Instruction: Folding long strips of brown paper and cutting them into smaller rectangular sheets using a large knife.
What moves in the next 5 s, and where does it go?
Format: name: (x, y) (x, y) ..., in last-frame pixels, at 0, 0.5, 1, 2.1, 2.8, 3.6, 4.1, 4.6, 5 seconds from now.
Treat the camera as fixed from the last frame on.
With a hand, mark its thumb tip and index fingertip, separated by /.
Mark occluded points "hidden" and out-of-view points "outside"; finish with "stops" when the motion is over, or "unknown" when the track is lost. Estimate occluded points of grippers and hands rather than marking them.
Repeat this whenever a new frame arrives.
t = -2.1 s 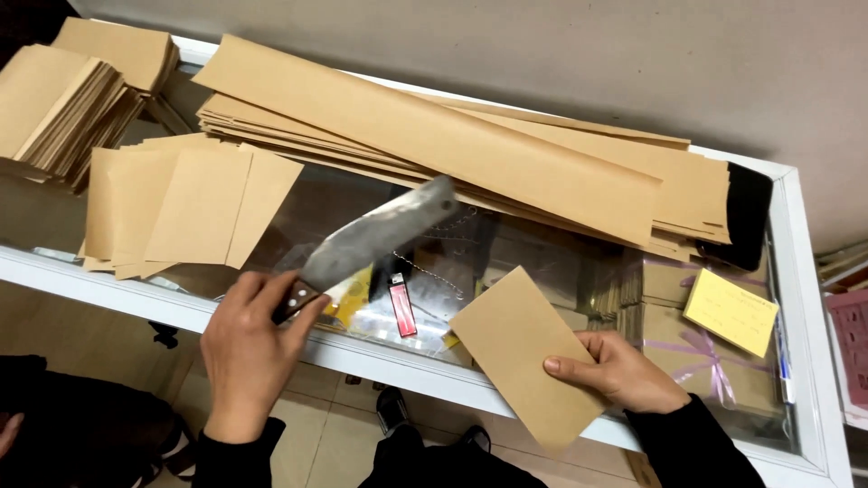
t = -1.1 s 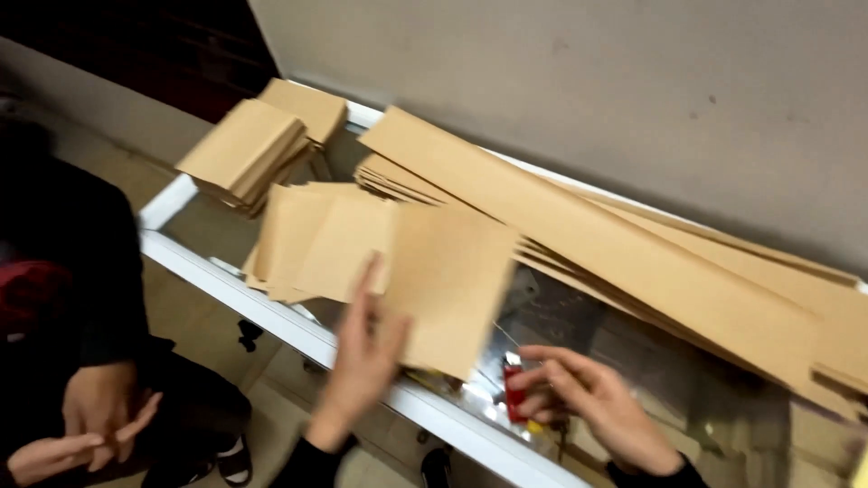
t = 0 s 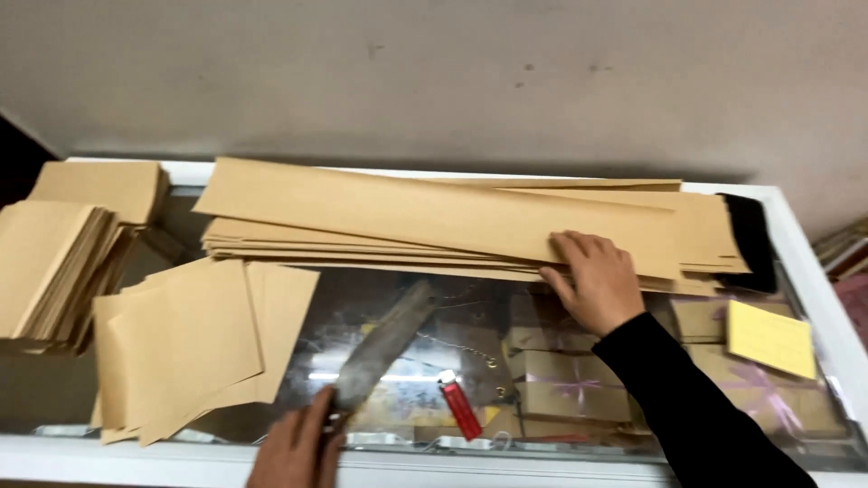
large knife with wooden handle: (355, 382) (332, 373) (328, 394) stops
brown paper strip: (441, 214) (452, 225) (484, 217) (434, 348) (427, 372) (581, 388) stops
left hand: (343, 435)/(328, 386) (386, 423)/(367, 388) (440, 408)/(433, 375) (242, 343)/(229, 336) (397, 359)/(411, 334) (620, 426)/(617, 381) stops
right hand: (545, 270)/(555, 239) (555, 274)/(557, 253) (599, 244)/(586, 231) (706, 378)/(682, 376) (671, 354)/(668, 355) (662, 364)/(656, 377) (661, 376)/(665, 389) (662, 377)/(660, 387) (663, 377)/(651, 382)

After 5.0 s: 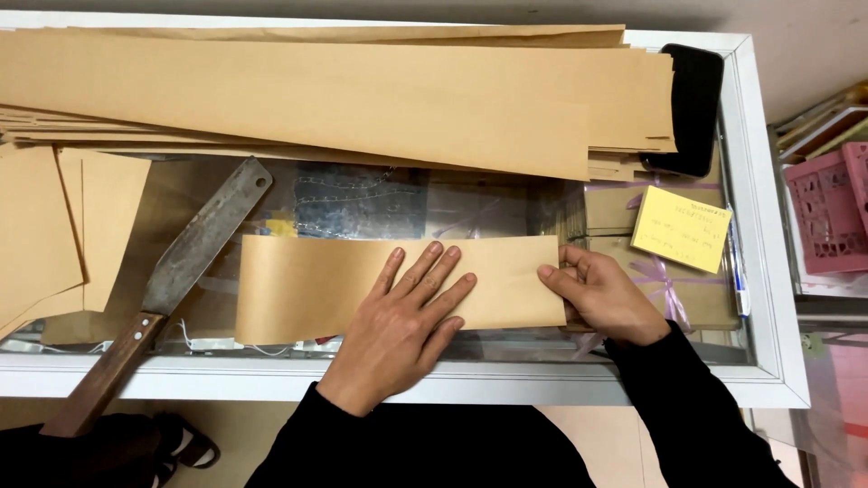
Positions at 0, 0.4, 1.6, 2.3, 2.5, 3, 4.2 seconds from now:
red lighter: (311, 320) (311, 320) hidden hidden hidden hidden (298, 278)
brown paper strip: (403, 286) (468, 265) (530, 269) (526, 268) (525, 266) (526, 268) (519, 266)
left hand: (461, 318)/(474, 276) (485, 305)/(491, 253) (388, 305)/(394, 251) (387, 306)/(388, 249) (387, 304)/(388, 247) (388, 303)/(385, 246) (305, 283)/(271, 242)
right hand: (541, 269)/(532, 274) (603, 258)/(621, 241) (664, 268)/(659, 283) (665, 266)/(655, 280) (665, 265)/(654, 278) (661, 265)/(662, 281) (369, 293)/(378, 262)

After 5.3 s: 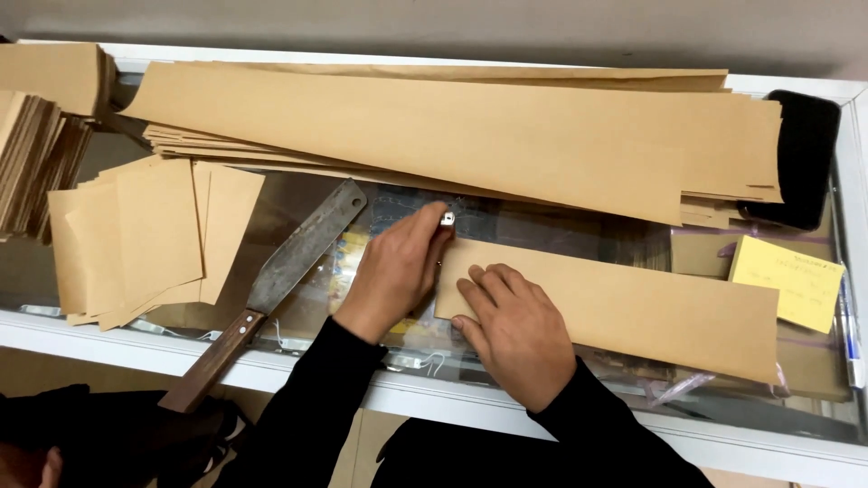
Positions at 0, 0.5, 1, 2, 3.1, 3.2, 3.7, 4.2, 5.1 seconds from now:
large knife with wooden handle: (269, 290) (269, 290) (269, 290) (269, 290) (281, 308) (311, 317) (390, 334) (386, 329) hidden
red lighter: (445, 228) (434, 253) (409, 340) (349, 342) stops
brown paper strip: (608, 309) (604, 307) (606, 313) (592, 364) (588, 343) (598, 344) (609, 346) (606, 350) (617, 338)
left hand: (444, 234)/(444, 219) (442, 263)/(443, 243) (420, 340)/(426, 311) (457, 333)/(434, 296) (281, 349)/(243, 309) (311, 372)/(274, 312) (382, 374)/(359, 339) (378, 367)/(351, 336) unknown
right hand: (454, 320)/(461, 286) (455, 315)/(458, 284) (463, 317)/(464, 288) (563, 328)/(573, 314) (581, 292)/(567, 306) (592, 288)/(581, 300) (603, 292)/(585, 303) (601, 293)/(588, 306) (630, 346)/(634, 339)

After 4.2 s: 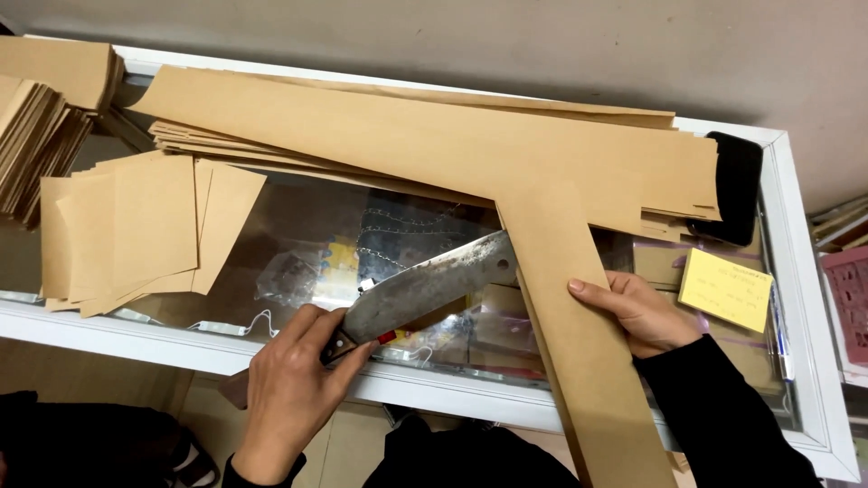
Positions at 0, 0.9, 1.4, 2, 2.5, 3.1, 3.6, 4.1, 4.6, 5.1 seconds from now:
large knife with wooden handle: (377, 314) hidden hidden (505, 286) (404, 287) (386, 284) (390, 292) (368, 306) (379, 298) (371, 307)
brown paper strip: (578, 339) (587, 326) (600, 360) (618, 405) (531, 344) (515, 328) (524, 327) (520, 326) (517, 336) (520, 339)
right hand: (573, 287)/(561, 300) (598, 331)/(602, 330) unknown

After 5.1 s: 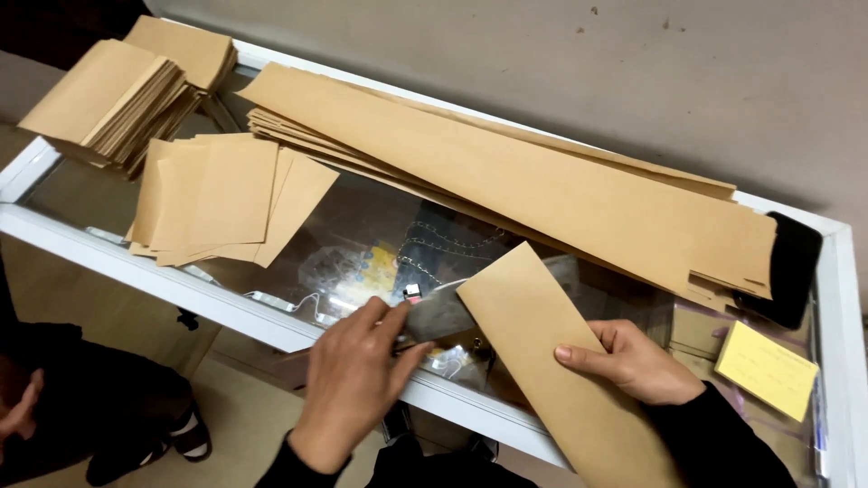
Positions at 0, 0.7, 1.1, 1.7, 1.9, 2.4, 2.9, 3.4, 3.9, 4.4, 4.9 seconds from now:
large knife with wooden handle: (431, 317) (423, 311) (436, 309) (310, 252) (307, 249) stops
brown paper strip: (563, 377) (565, 379) (555, 385) (578, 351) (596, 337) (570, 289) (536, 265) (382, 265) (437, 306) (526, 335) (522, 346)
left hand: (431, 346)/(410, 306) (421, 343)/(399, 304) (433, 336)/(413, 296) (317, 284)/(288, 266) (315, 273)/(285, 255) (399, 275)/(380, 225) (469, 322)/(441, 233) (324, 254)/(351, 221) (384, 286)/(369, 279) (478, 345)/(517, 288) (581, 419)/(561, 335)
right hand: (557, 354)/(545, 359) (559, 359)/(545, 362) (550, 366)/(538, 370) (535, 306)/(547, 292) (555, 273)/(562, 279) (556, 234)/(540, 256) (507, 248)/(495, 203) (522, 346)/(520, 301) (565, 353)/(570, 351) (582, 347)/(573, 366) (591, 342)/(565, 352)

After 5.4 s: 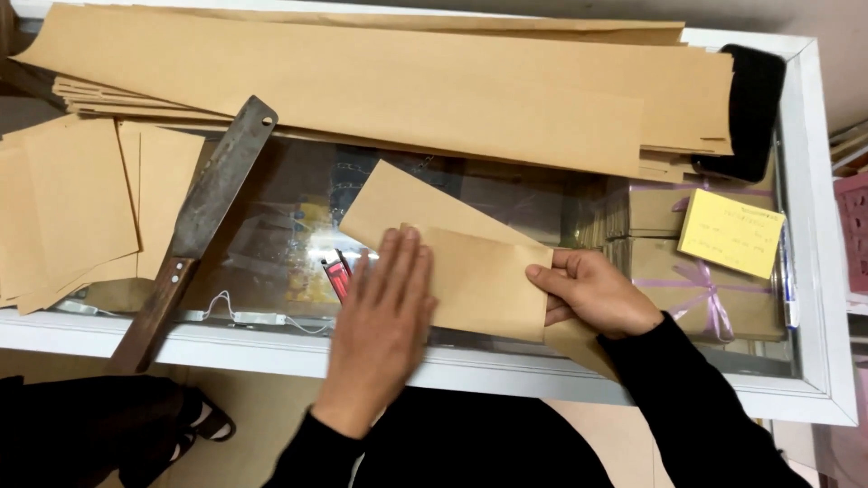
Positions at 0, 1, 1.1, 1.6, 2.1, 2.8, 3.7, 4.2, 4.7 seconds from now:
red lighter: (338, 278) (338, 278) (338, 278) (338, 278) (338, 278) (328, 283) (379, 238) (383, 222) (370, 300)
left hand: (442, 302)/(430, 244) (420, 299)/(415, 246) (419, 298)/(415, 246) (418, 299)/(416, 248) (415, 302)/(412, 252) (342, 286)/(298, 254) (379, 249)/(382, 233) (382, 238)/(380, 211) (369, 319)/(374, 293)
right hand: (528, 270)/(528, 288) (535, 273)/(559, 292) (534, 272)/(560, 292) (535, 271)/(557, 290) (501, 265)/(503, 243) (403, 293)/(413, 261) (393, 302)/(397, 263) (395, 301)/(396, 262) (403, 298)/(400, 263)

